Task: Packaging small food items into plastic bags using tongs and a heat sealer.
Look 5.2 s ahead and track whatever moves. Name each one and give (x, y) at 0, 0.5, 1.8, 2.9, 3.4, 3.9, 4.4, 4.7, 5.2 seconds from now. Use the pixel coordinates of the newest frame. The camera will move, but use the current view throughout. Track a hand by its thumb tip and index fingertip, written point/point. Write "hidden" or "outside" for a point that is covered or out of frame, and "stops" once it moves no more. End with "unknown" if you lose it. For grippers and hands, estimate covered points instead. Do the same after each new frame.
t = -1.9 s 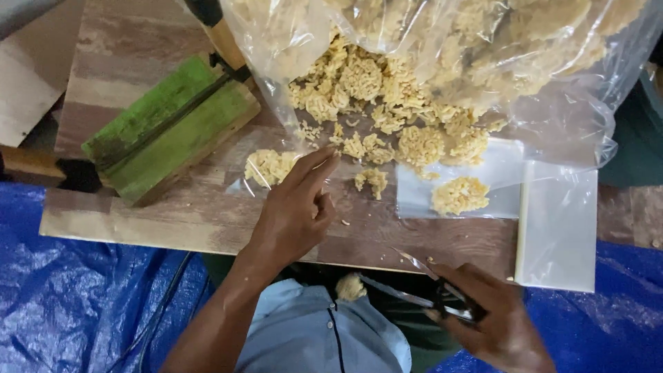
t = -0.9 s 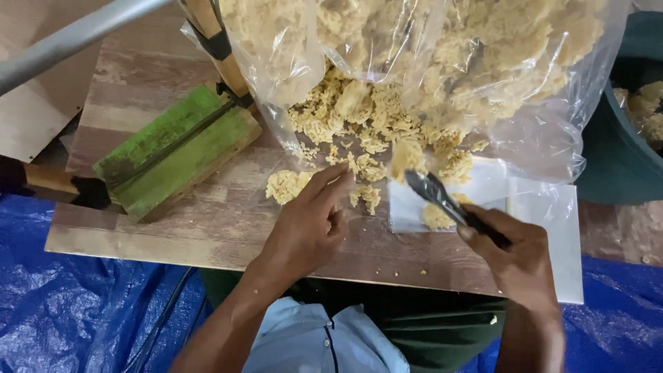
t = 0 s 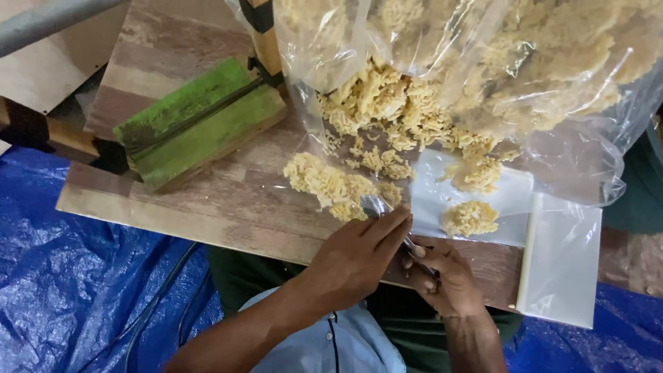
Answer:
metal tongs with black grip: (402, 238) (379, 229) (419, 234) hidden (397, 203) stops
small clear plastic bag: (331, 189) (336, 195) (303, 179) (302, 169) (261, 163) (268, 151) (274, 159) (273, 160) (277, 154)
round yellow cracker: (350, 197) (352, 199) (319, 177) hidden hidden hidden hidden hidden hidden
left hand: (391, 251)/(411, 222) (392, 253)/(408, 227) (359, 214)/(374, 167) (277, 162)/(297, 141) (231, 146)/(240, 116) (248, 158)/(243, 139) (232, 150)/(234, 135) (221, 146)/(235, 144) (239, 144)/(249, 140)
right hand: (414, 250)/(407, 250) (396, 246)/(394, 260) (431, 261)/(434, 226) (364, 180)/(366, 145) (292, 130)/(290, 128) (296, 125)/(300, 110) (326, 140)/(320, 140) (330, 139)/(325, 146) (324, 137)/(319, 142)

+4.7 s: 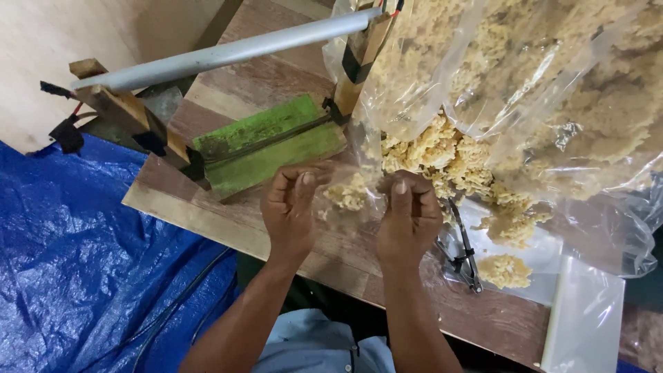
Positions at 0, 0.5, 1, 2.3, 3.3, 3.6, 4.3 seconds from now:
small clear plastic bag: (350, 193) (355, 188) (349, 184) (342, 181) (325, 172) (319, 178) (307, 168)
left hand: (311, 174)/(319, 173) (326, 175)/(335, 172) (329, 169)/(335, 166) (317, 170)/(315, 164) (291, 149)/(295, 150) (274, 142)/(268, 128) (270, 152)/(274, 124)
right hand: (403, 182)/(396, 187) (398, 179)/(392, 182) (379, 174)/(373, 179) (393, 160)/(385, 156) (375, 143)/(368, 151) (365, 137)/(375, 124) (340, 147)/(338, 122)

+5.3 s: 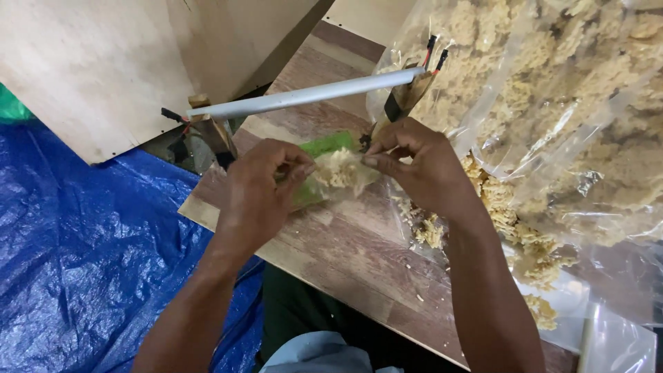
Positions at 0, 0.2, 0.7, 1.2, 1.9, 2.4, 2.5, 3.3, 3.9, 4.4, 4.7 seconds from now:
small clear plastic bag: (340, 173) (338, 172) (334, 158) (331, 150) (328, 142) (329, 152) (332, 160) (409, 286) (470, 362) outside outside
left hand: (306, 161)/(308, 160) (301, 152)/(302, 157) (284, 139)/(294, 143) (275, 134)/(287, 135) (273, 123)/(286, 121) (277, 134)/(287, 136) (283, 144)/(289, 149) (414, 263)/(408, 265) (476, 313)/(464, 319) (411, 281)/(412, 293) (447, 331)/(444, 335)
right hand: (368, 158)/(368, 151) (370, 148)/(369, 151) (376, 127)/(369, 133) (376, 114)/(367, 117) (374, 104)/(370, 110) (375, 118)/(369, 125) (379, 129)/(374, 134) (425, 271)/(426, 262) (496, 337)/(481, 328) outside (560, 365)/(561, 334)

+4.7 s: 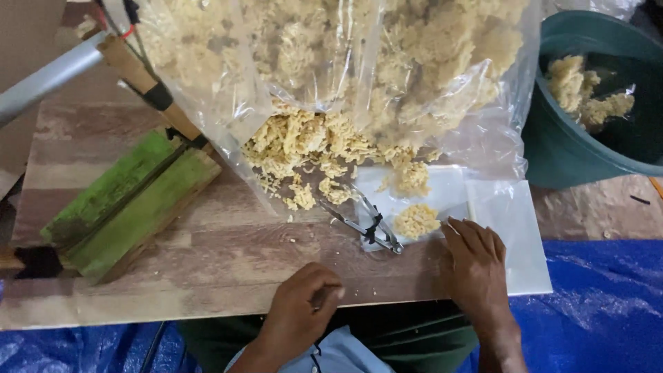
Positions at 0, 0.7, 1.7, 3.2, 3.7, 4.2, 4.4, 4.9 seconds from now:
metal tongs with black grip: (366, 221) (366, 221) (366, 221) (366, 221) (358, 216) (402, 226) (413, 249) (399, 234)
small clear plastic bag: hidden (433, 229) (326, 257) (230, 234) (223, 237) (236, 225) (243, 221) (237, 225)
round yellow cracker: hidden hidden hidden (376, 191) (376, 191) (376, 191) (376, 191) (362, 192)
left hand: (341, 288)/(340, 292) (402, 257)/(414, 241) (279, 268)/(285, 261) (244, 268)/(236, 273) (269, 271)/(285, 239) (284, 248)/(287, 240) (286, 249)/(294, 235) (290, 252)/(295, 228)
right hand: (453, 254)/(444, 228) (451, 236)/(456, 236) (368, 225)/(377, 190) (259, 268)/(268, 267) (361, 242)/(380, 209) (398, 250)/(407, 226) (420, 269)/(415, 263) (405, 246)/(403, 239)

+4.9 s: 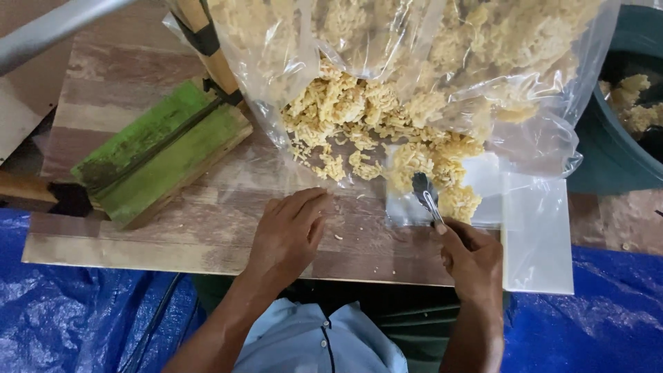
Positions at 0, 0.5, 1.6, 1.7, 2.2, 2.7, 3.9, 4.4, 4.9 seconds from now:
metal tongs with black grip: (434, 213) (397, 256) (396, 244) (414, 242) (483, 256) (472, 275) (400, 263) (394, 261) (386, 255)
small clear plastic bag: (271, 184) (284, 185) (318, 185) (317, 183) (315, 180) (315, 180) (299, 198) (305, 193) (294, 220)
round yellow cracker: (458, 203) (458, 203) (458, 203) (458, 203) (458, 203) (434, 212) (341, 220) (328, 212) (316, 219)
round yellow cracker: (411, 164) (355, 212) (331, 198) (328, 195) (323, 193) (325, 193) (306, 205) (305, 200) (288, 227)
left hand: (321, 219)/(329, 195) (334, 217)/(345, 187) (350, 241)/(364, 202) (351, 234)/(364, 196) (344, 224)/(359, 189) (345, 224)/(360, 193) (332, 245)/(357, 215) (335, 247)/(358, 215) (360, 252)/(380, 229)
right hand: (440, 226)/(437, 220) (399, 271)/(402, 255) (391, 258)/(394, 235) (418, 265)/(423, 237) (490, 271)/(493, 264) (476, 288)/(478, 269) (403, 277)/(404, 255) (397, 276)/(397, 251) (378, 263)/(377, 246)

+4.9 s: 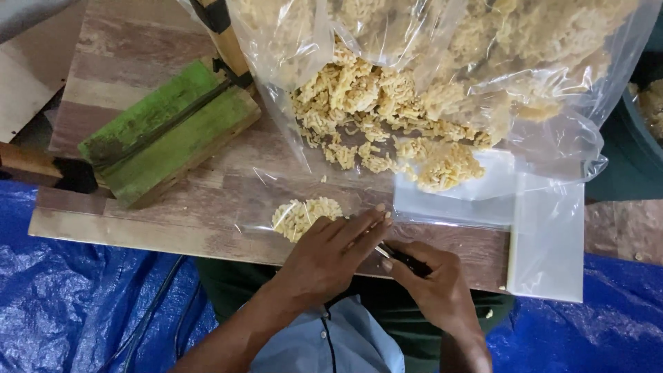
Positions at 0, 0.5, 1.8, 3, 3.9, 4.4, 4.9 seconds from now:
metal tongs with black grip: (392, 253) (414, 243) (475, 211) (384, 245) (395, 236) (392, 224) (403, 230)
small clear plastic bag: (300, 211) (305, 169) (284, 169) (328, 166) (368, 157) (346, 175) (353, 200)
round yellow cracker: (323, 212) (314, 175) (294, 172) hidden hidden hidden hidden
round yellow cracker: (294, 219) (295, 161) (272, 164) (319, 144) (370, 133) (329, 158) hidden
round yellow cracker: (453, 164) (453, 164) (458, 159) (348, 199) (363, 188) (356, 184) (350, 206)
left hand: (365, 247)/(388, 226) (333, 228)/(339, 224) (325, 223)/(338, 186) (366, 248)/(384, 218) (376, 275)/(390, 230) (392, 287)/(398, 241) (335, 230)/(355, 183)
right hand: (384, 260)/(383, 242) (416, 266)/(420, 234) (481, 228)/(473, 224) (395, 260)/(391, 241) (410, 248)/(402, 227) (404, 243)/(399, 225) (419, 247)/(412, 216)

